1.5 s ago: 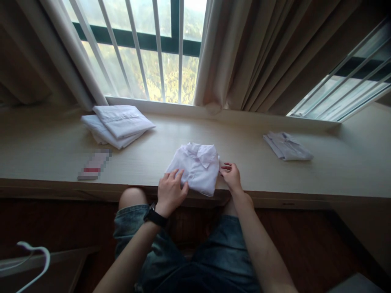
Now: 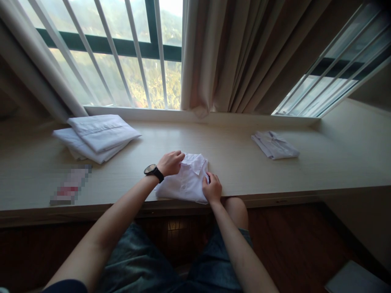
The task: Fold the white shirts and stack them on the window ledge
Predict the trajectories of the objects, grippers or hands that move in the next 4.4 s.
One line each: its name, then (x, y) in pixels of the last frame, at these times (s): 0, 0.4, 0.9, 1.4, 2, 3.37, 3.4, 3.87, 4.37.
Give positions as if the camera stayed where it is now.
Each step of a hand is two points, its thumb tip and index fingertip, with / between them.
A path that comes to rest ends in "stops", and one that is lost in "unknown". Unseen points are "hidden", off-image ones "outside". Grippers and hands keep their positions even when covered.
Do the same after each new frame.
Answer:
left hand: (181, 165)/(183, 162) (176, 155)/(174, 151) (183, 166)/(182, 156) (179, 167)/(179, 157) (174, 168)/(171, 160) (183, 171)/(183, 161) (183, 171)/(183, 162) (165, 182)/(161, 174) (158, 189)/(155, 182)
right hand: (206, 178)/(206, 173) (207, 168)/(210, 162) (186, 168)/(190, 160) (193, 164)/(194, 157) (241, 159)/(246, 151) (187, 170)/(190, 162) (187, 171)/(190, 162) (197, 188)/(197, 177) (208, 187)/(204, 181)

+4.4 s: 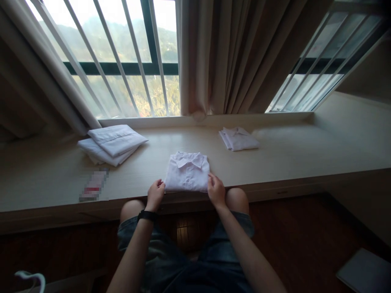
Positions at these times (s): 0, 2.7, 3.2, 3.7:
folded white collared shirt: (187, 173) (241, 134) (241, 134) hidden
left hand: (166, 183)/(164, 178) (187, 181)/(191, 167) stops
right hand: (209, 178)/(206, 174) (248, 139)/(242, 139) (235, 143)/(233, 135) unknown

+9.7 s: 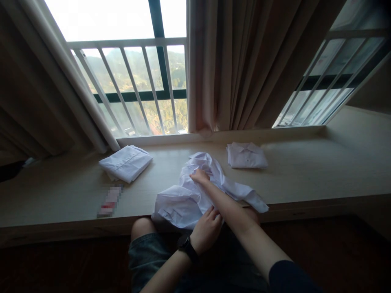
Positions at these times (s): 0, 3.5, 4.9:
white long-sleeved shirt: (197, 194) (193, 159) (188, 184)
left hand: (220, 224)/(228, 219) (154, 180)/(153, 183) (140, 193)/(137, 193)
right hand: (189, 175)/(194, 175) (239, 170)/(239, 170) (254, 184)/(257, 182)

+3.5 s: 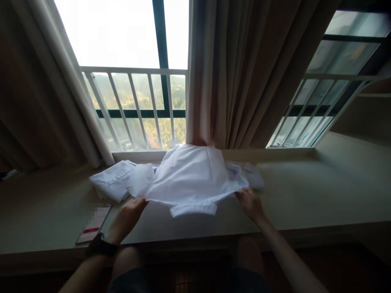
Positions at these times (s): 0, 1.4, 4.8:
white long-sleeved shirt: (191, 179) (184, 205) (189, 201)
left hand: (148, 202)/(147, 205) (131, 215)/(128, 214) (188, 216)/(188, 205)
right hand: (237, 193)/(237, 192) (253, 208)/(256, 205) (318, 180)/(305, 181)

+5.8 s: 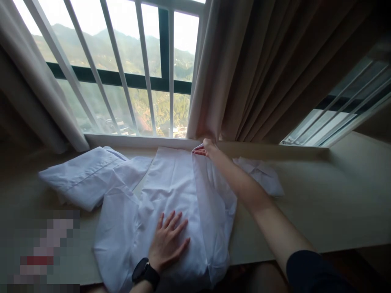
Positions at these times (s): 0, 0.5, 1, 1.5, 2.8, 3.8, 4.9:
white long-sleeved shirt: (177, 213) (177, 208) (178, 211) (178, 212) (184, 218) (191, 217) (190, 210)
left hand: (187, 241)/(190, 221) (185, 239)/(190, 219) (185, 238)/(190, 219) (185, 240)/(189, 223) (227, 286)/(227, 277) (198, 194)/(194, 183) (185, 160)/(185, 158)

